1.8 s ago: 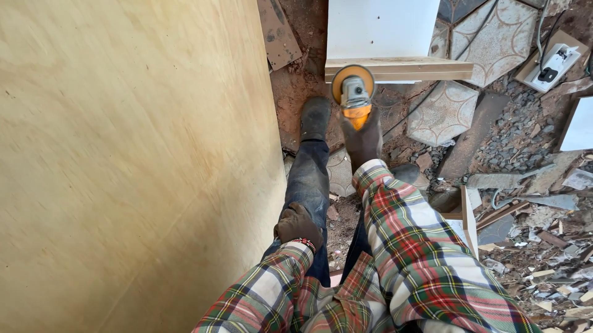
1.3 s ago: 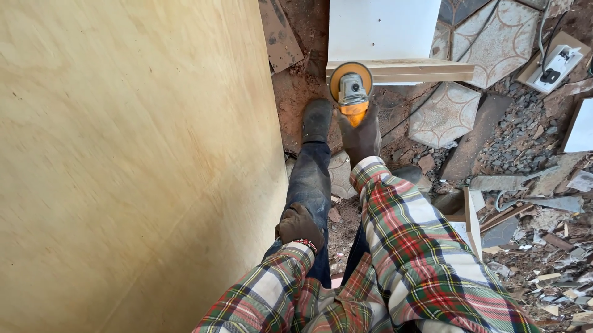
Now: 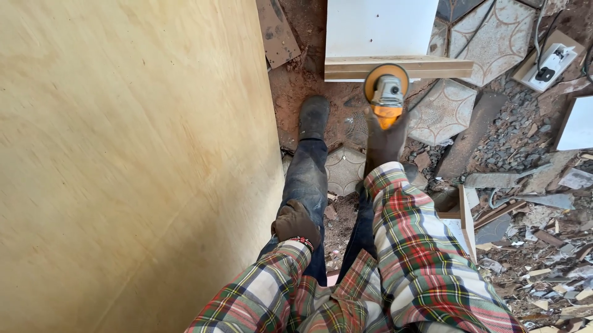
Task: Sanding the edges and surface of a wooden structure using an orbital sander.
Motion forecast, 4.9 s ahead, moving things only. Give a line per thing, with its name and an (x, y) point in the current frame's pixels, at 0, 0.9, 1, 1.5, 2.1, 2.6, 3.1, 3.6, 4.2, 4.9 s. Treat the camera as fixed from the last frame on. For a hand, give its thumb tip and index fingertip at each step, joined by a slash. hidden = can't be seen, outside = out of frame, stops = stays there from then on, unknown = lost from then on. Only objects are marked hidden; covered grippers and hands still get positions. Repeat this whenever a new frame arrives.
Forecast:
orange and gray disc sander: (387, 97) (373, 96) (376, 99) (384, 95) (393, 101) (432, 100) (424, 97) (415, 99) (414, 87) (398, 90)
right hand: (364, 104)/(386, 107) (353, 109)/(377, 111) (355, 106)/(379, 109) (363, 103)/(387, 105) (372, 109)/(394, 113) (408, 106)/(429, 111) (402, 103)/(421, 106) (396, 102)/(414, 108) (393, 93)/(414, 97) (378, 98)/(402, 102)

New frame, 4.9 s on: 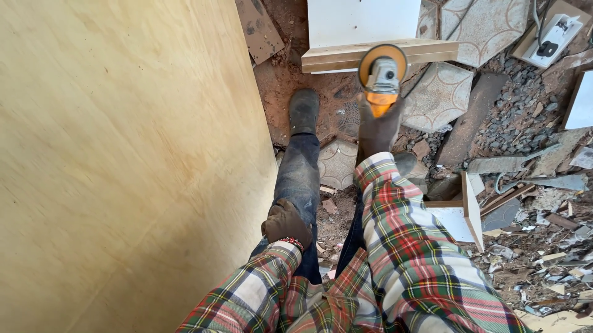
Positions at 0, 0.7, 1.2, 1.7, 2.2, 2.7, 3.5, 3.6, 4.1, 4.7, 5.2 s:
orange and gray disc sander: (382, 82) (368, 83) (330, 87) (330, 85) (329, 83) (327, 82) (335, 82) (340, 80) (378, 80) (414, 80) (425, 81)
left hand: (311, 226)/(279, 203) (313, 227)/(279, 203) (311, 225)/(280, 203) (299, 216)/(280, 201) (306, 220)/(281, 203) (307, 222)/(280, 202) (312, 226)/(279, 203) stops
right hand: (362, 92)/(387, 94) (348, 96)/(373, 96) (311, 102)/(337, 103) (312, 101)/(338, 101) (310, 99)/(338, 98) (309, 98)/(337, 97) (317, 97)/(344, 97) (322, 95)/(348, 95) (355, 87)/(379, 90) (393, 85)/(408, 93) (401, 87)/(417, 92)

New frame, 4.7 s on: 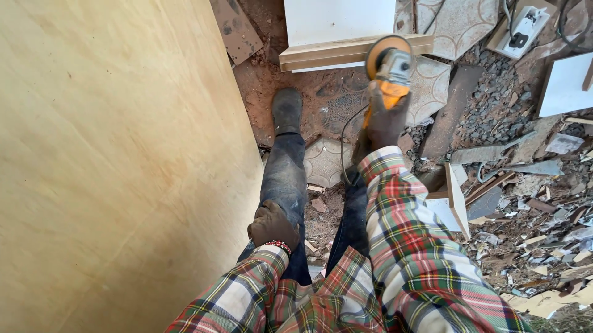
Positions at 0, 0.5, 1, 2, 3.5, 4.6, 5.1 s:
orange and gray disc sander: (393, 74) (404, 74) (395, 77) (354, 82) (408, 73) (376, 81) (359, 83)
right hand: (373, 80)/(389, 87) (381, 81)/(397, 87) (372, 86)/(389, 91) (336, 92)/(354, 93) (388, 81)/(404, 87) (356, 89)/(374, 94) (339, 90)/(357, 94)

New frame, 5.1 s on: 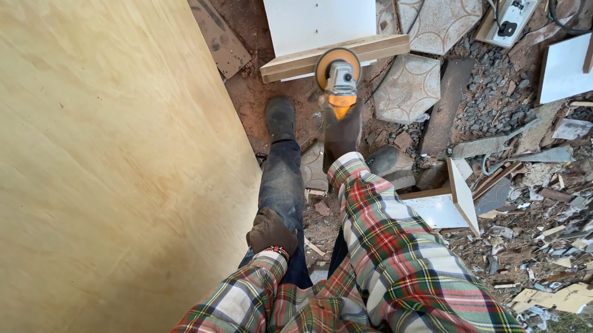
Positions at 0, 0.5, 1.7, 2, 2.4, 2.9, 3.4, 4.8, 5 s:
orange and gray disc sander: (341, 86) (303, 93) (327, 85) (328, 83) (305, 89) (299, 88) (312, 86) (357, 78) (374, 72)
right hand: (321, 94)/(340, 97) (284, 104)/(307, 104) (309, 93)/(329, 94) (308, 91)/(329, 94) (289, 101)/(311, 100) (283, 102)/(306, 99) (295, 99)/(317, 99) (339, 88)/(358, 89) (353, 81)/(371, 85)

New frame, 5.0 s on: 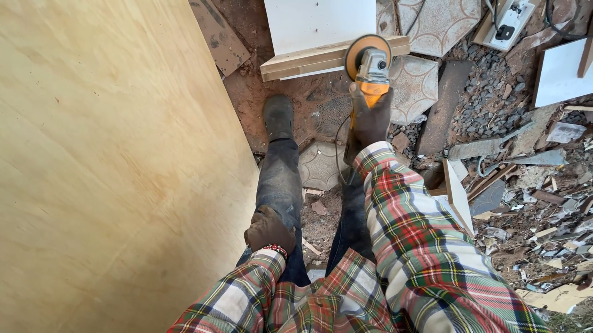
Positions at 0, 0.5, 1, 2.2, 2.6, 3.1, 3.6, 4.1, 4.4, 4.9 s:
orange and gray disc sander: (372, 73) (336, 83) (349, 82) (395, 71) (372, 76) (325, 88) (284, 94) (314, 88) (363, 80) (398, 72)
right hand: (352, 82)/(370, 86) (318, 96)/(338, 96) (328, 92)/(347, 93) (377, 78)/(395, 86) (355, 85)/(373, 90) (306, 97)/(328, 101) (267, 107)/(291, 106) (297, 100)/(318, 99) (346, 92)/(365, 95) (382, 77)/(398, 84)

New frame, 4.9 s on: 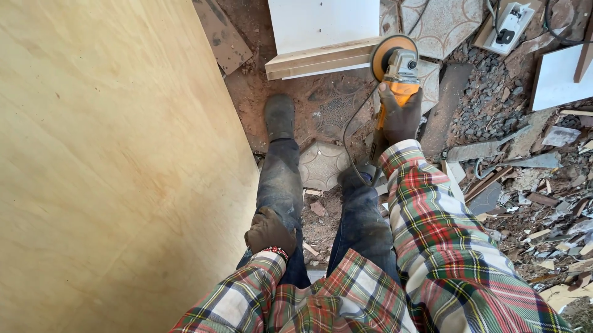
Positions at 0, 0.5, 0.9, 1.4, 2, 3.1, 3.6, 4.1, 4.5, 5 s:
orange and gray disc sander: (401, 74) (401, 71) (396, 75) (348, 88) (337, 95) (366, 93) (396, 81) (328, 82) (373, 74) (333, 86)
right hand: (385, 79)/(401, 86) (380, 77)/(397, 85) (380, 82)/(396, 86) (329, 101)/(355, 94) (320, 115)/(345, 108) (348, 107)/(372, 109) (374, 86)/(391, 92) (312, 93)/(332, 94) (356, 85)/(373, 89) (315, 98)/(335, 95)

